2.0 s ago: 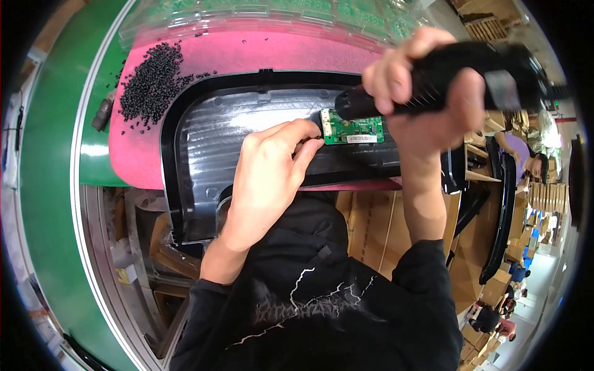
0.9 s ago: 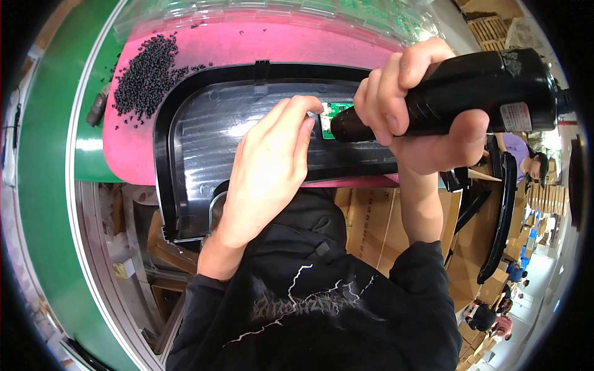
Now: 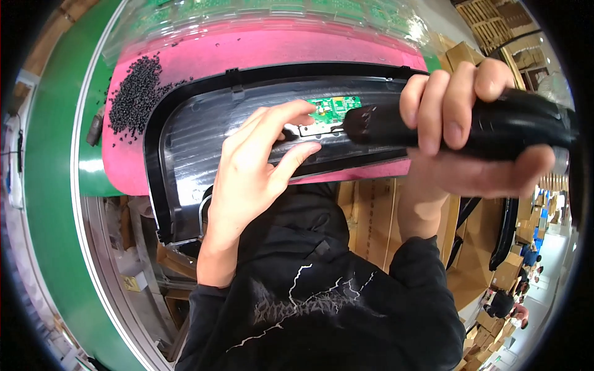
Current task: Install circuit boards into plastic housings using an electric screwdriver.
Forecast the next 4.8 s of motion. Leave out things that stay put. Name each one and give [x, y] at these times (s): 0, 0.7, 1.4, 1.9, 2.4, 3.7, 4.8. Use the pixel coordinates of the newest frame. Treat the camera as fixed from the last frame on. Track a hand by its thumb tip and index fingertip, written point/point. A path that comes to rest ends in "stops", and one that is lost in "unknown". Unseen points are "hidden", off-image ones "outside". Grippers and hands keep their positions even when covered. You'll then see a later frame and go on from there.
black electric screwdriver: [464, 125] [469, 99] [447, 123] [482, 117] [443, 92] hidden [399, 44]
black plastic housing: [292, 125] [292, 125] [292, 125] [292, 125] [292, 125] [254, 131] [36, 232]
left hand: [315, 147]/[310, 112] [306, 144]/[304, 117] [316, 151]/[311, 128] [317, 154]/[308, 113] [317, 149]/[305, 112] [213, 186]/[243, 186] [45, 248]/[42, 214]
right hand: [549, 199]/[492, 88] [513, 106]/[452, 63] [539, 185]/[489, 97] [545, 172]/[488, 81] [495, 86]/[452, 60] [451, 26]/[416, 3] [162, 343]/[137, 332]

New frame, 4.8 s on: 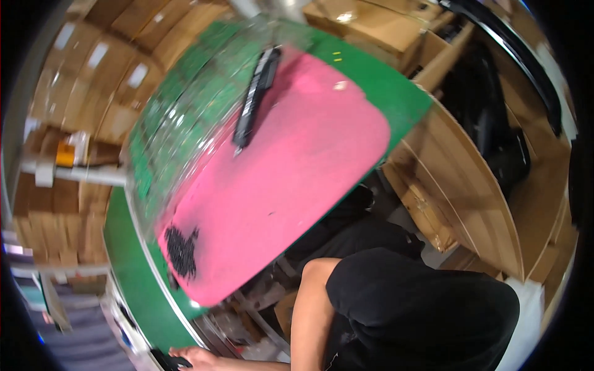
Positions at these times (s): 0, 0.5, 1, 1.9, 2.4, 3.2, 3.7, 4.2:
black plastic housing: [167, 360] outside outside stops
black plastic housing: [520, 51] [520, 51] [514, 53] [327, 161] [257, 235] [267, 209] stops
green circuit board: hidden hidden hidden hidden [123, 204] [123, 237] [268, 262] [255, 221]
left hand: [177, 365]/[166, 347] [305, 262]/[313, 252] [351, 205]/[357, 204] [366, 204]/[372, 201] [296, 264]/[282, 254] [257, 258]/[200, 252] [267, 285]/[259, 252] [266, 247]/[234, 223]
right hand: outside [322, 262]/[321, 254] [471, 30]/[477, 15] [397, 154]/[383, 154] [156, 202]/[136, 197] [127, 218]/[121, 204] [292, 246]/[249, 227] [290, 209]/[261, 182]

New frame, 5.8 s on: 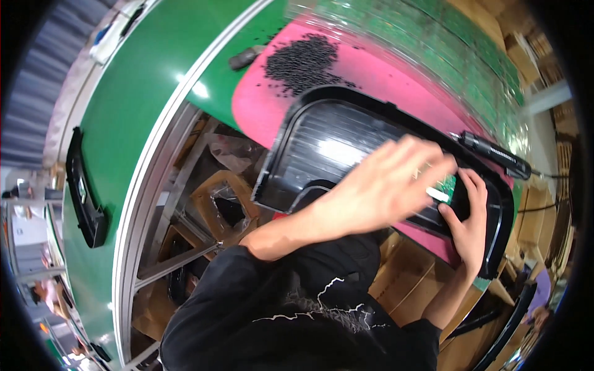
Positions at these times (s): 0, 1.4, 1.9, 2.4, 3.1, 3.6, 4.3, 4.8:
black electric screwdriver: [495, 155] hidden hidden hidden [514, 296] [516, 294] [512, 297] [507, 284]
black plastic housing: [390, 162] [412, 178] stops
handful of small black screws: hidden [304, 51] hidden hidden [446, 231] [446, 228] [434, 240] [449, 239]
left hand: [422, 205]/[444, 161] [298, 70]/[298, 67] [384, 140]/[369, 132] [434, 242]/[434, 236] [441, 213]/[455, 219] [433, 229]/[434, 223] [428, 263]/[435, 234] [435, 226]/[449, 228]

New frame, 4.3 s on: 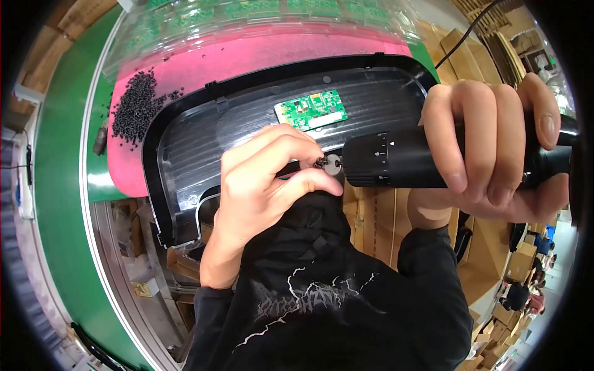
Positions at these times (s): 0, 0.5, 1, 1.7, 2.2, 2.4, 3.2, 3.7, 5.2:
black electric screwdriver: [459, 153] [440, 141] [444, 50] [407, 31] [379, 40] [392, 39] [383, 99] [365, 36] [376, 87]
handful of small black screws: [321, 162] [339, 148] hidden hidden hidden hidden [304, 132] hidden [289, 133]
left hand: [338, 187]/[315, 156] [315, 147]/[327, 139] [266, 114]/[263, 119] [277, 125]/[271, 124] [289, 129]/[287, 126] [287, 129]/[286, 126] [295, 138]/[292, 127] [271, 120]/[265, 127] [284, 135]/[283, 121]
right hand: [554, 207]/[543, 130] [540, 175]/[521, 115] [448, 25]/[421, 19] [380, 4]/[376, 8] [349, 7]/[355, 18] [359, 9]/[361, 17] [508, 128]/[430, 33] [372, 19]/[346, 17] [491, 69]/[404, 13]

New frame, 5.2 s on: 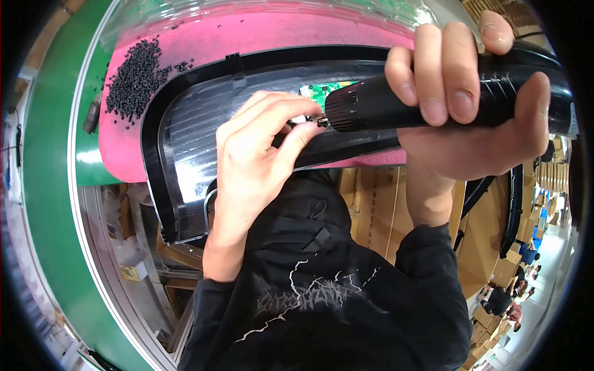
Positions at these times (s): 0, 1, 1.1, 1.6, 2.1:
black electric screwdriver: [450, 97] [426, 55] [409, 51] [453, 110] [481, 81]
left hand: [312, 122]/[314, 107] [295, 107]/[290, 105] [294, 110]/[289, 107] [313, 126]/[311, 115] [312, 131]/[307, 93]
right hand: [547, 115]/[506, 44] [413, 112]/[356, 40] [410, 91]/[350, 39] [565, 180]/[531, 82] [497, 64]/[469, 38]

